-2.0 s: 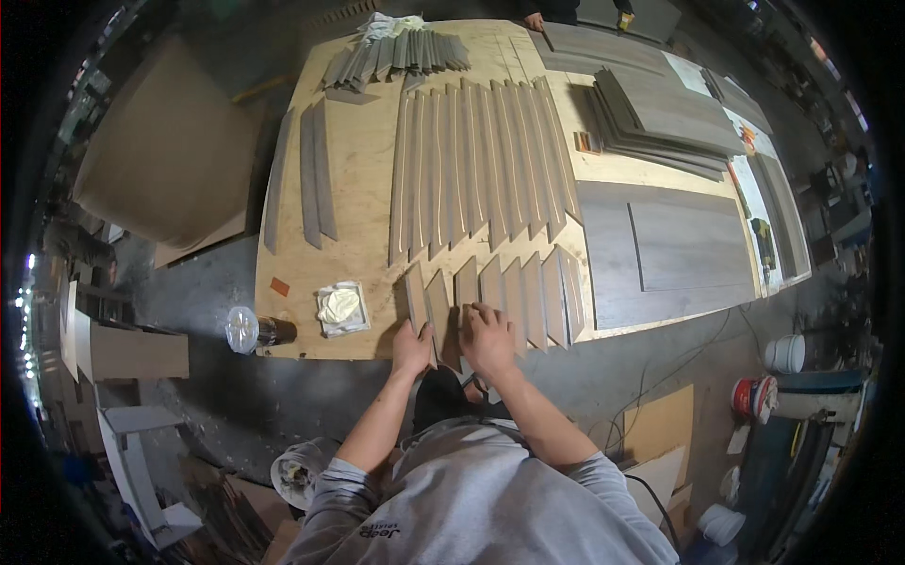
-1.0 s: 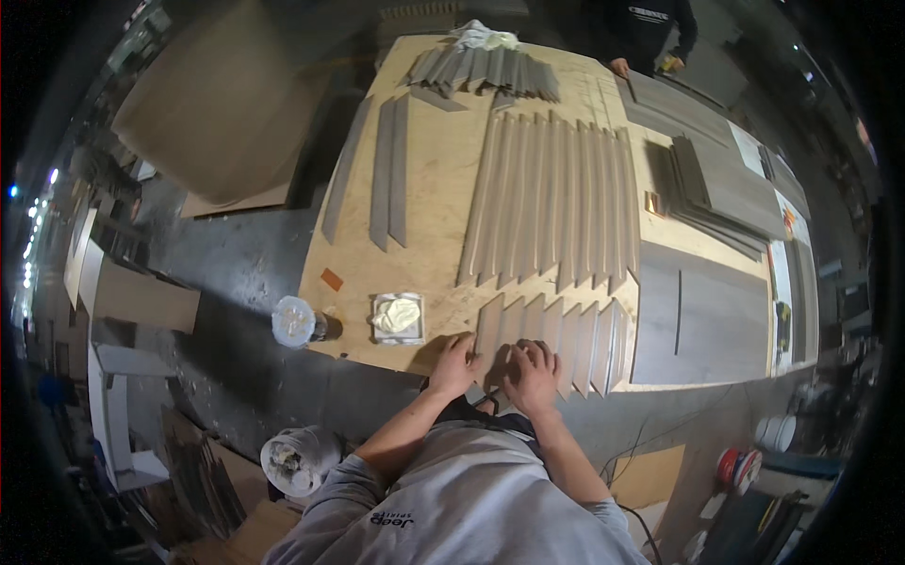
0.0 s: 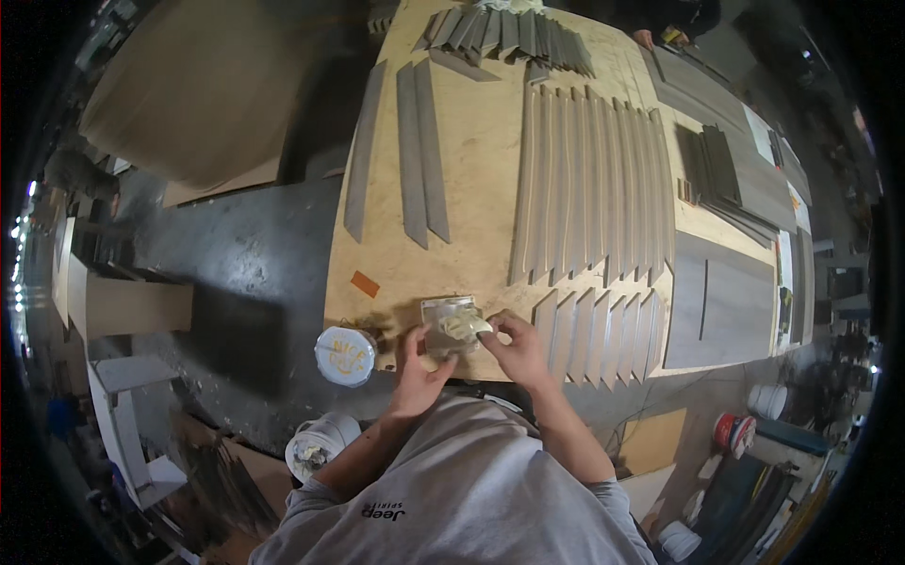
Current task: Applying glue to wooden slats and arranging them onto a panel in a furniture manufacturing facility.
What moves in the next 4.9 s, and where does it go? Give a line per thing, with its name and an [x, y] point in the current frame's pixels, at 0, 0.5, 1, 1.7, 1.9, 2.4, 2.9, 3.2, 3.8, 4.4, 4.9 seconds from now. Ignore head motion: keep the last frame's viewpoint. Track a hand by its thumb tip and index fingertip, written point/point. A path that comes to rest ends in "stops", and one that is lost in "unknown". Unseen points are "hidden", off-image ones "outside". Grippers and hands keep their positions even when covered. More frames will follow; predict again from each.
pale yellow glue bag: [464, 326] [573, 347] [609, 354] [638, 367] [638, 367] [632, 347] [631, 353] [631, 349] [650, 371] [684, 377] [674, 334]
left hand: [450, 357]/[428, 328] [567, 371]/[570, 316] [612, 378]/[617, 354] [629, 385]/[635, 368] [631, 384]/[636, 365] [611, 368]/[624, 342] [621, 381]/[629, 332] [622, 368]/[625, 351] [622, 415]/[641, 384] [545, 357]/[548, 346] [414, 348]/[417, 340]
right hand: [483, 336]/[486, 328] [621, 359]/[606, 342] [617, 371]/[616, 352] [637, 369]/[634, 355] [639, 368]/[636, 358] [640, 387]/[665, 340] [640, 382]/[664, 345] [638, 378]/[669, 345] [661, 370]/[657, 345] [687, 369]/[685, 349] [676, 328]/[672, 318]

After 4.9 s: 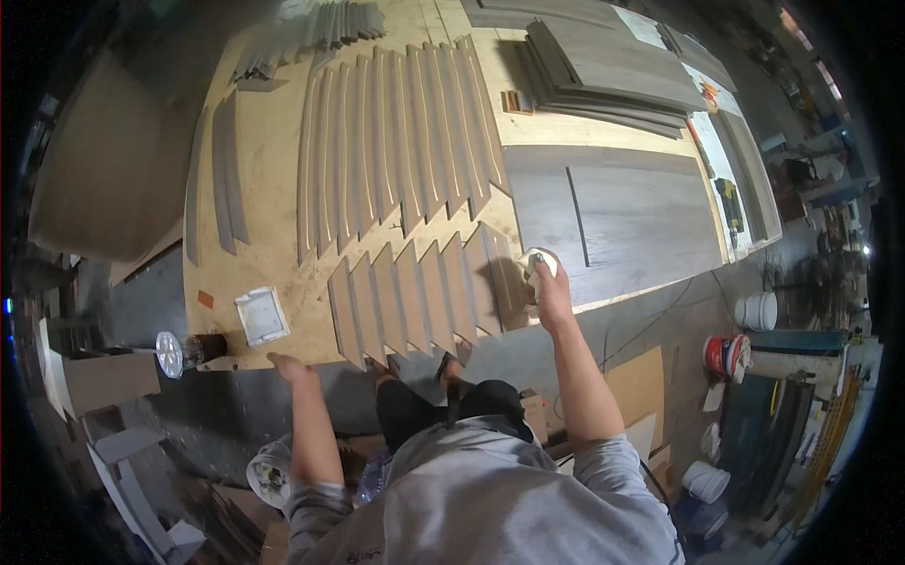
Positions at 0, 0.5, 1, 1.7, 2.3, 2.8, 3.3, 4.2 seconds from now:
pale yellow glue bag: [536, 268] [500, 241] [503, 243] [511, 312] [478, 246] [488, 270] [490, 326] [463, 277]
left hand: [273, 346]/[283, 339] [271, 353]/[286, 366] [272, 353]/[287, 365] stops
right hand: [536, 260]/[532, 251] [496, 235]/[501, 233] [495, 236]/[501, 231] [510, 301]/[513, 298] [476, 237]/[482, 231] [484, 260]/[490, 257] [488, 318]/[495, 313] [459, 266]/[466, 263]

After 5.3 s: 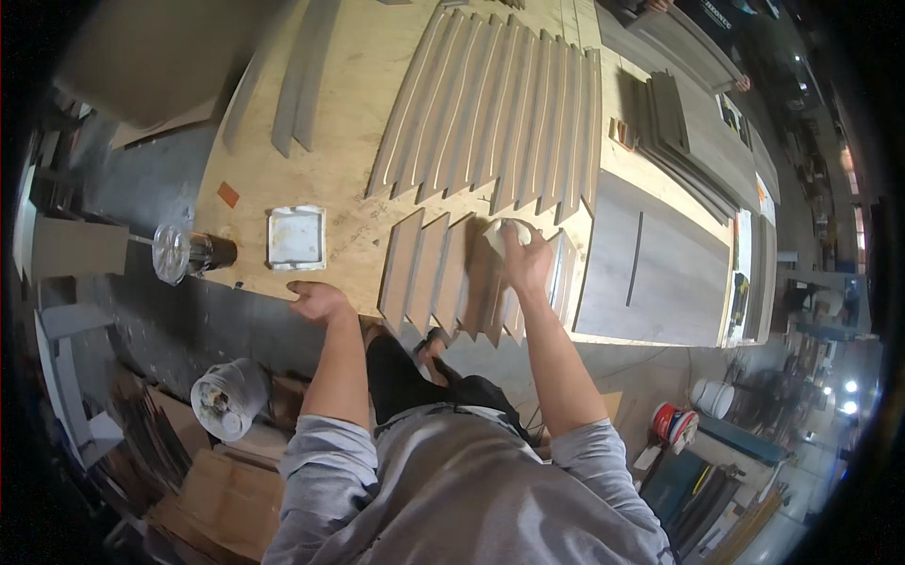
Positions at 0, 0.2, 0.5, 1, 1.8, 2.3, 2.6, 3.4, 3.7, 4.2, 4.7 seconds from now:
pale yellow glue bag: [508, 236] [506, 247] [503, 299] [507, 298] [485, 267] [470, 316] [471, 245] [450, 298] [442, 319] [469, 232] [409, 307]
left hand: [287, 283]/[297, 297] [286, 283]/[296, 297] [286, 284]/[298, 299] [286, 284]/[298, 298] [288, 284]/[300, 295] [287, 283]/[300, 295] [288, 284]/[300, 293] [290, 284]/[301, 292] [290, 284]/[301, 292] [291, 285]/[301, 295] [312, 281]/[294, 288]
right hand: [507, 226]/[509, 225] [508, 236]/[511, 234] [504, 289]/[506, 283] [502, 288]/[503, 285] [484, 258]/[487, 253] [466, 307]/[470, 304] [471, 233]/[476, 230] [448, 286]/[451, 284] [435, 310]/[441, 306] [472, 219]/[466, 221] [427, 281]/[394, 282]

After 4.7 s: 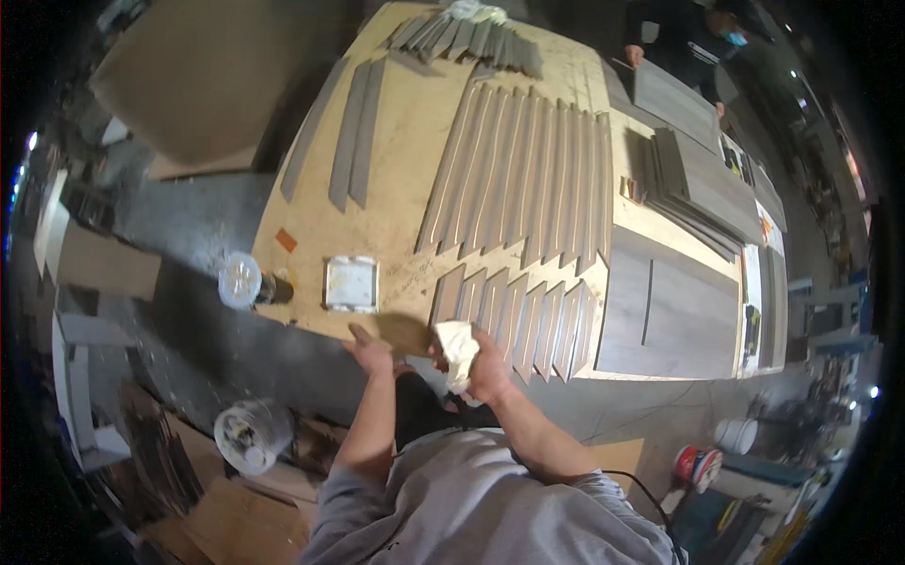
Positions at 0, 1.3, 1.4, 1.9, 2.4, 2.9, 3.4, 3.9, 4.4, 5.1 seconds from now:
pale yellow glue bag: [455, 349] [359, 286] stops
long mitered wooden slat: [590, 188] [590, 188] [590, 188] [590, 188] [590, 188] [590, 188] [590, 188] [596, 182] [619, 218] [735, 321]
left hand: [362, 325]/[342, 331] [407, 337]/[414, 323] [461, 345]/[468, 331] [616, 381]/[619, 368] [709, 242]/[714, 227] [611, 306]/[606, 292] [594, 266]/[581, 250] [568, 272]/[558, 255] [617, 316]/[600, 290] [713, 323]/[725, 310]
right hand: [472, 326]/[443, 327] [594, 400]/[589, 391] [618, 423]/[619, 412] [663, 436]/[683, 435] [697, 386]/[700, 376] [722, 337]/[720, 330] [698, 339]/[696, 329] [690, 319]/[687, 310] [611, 267]/[592, 267] [720, 352]/[723, 326]

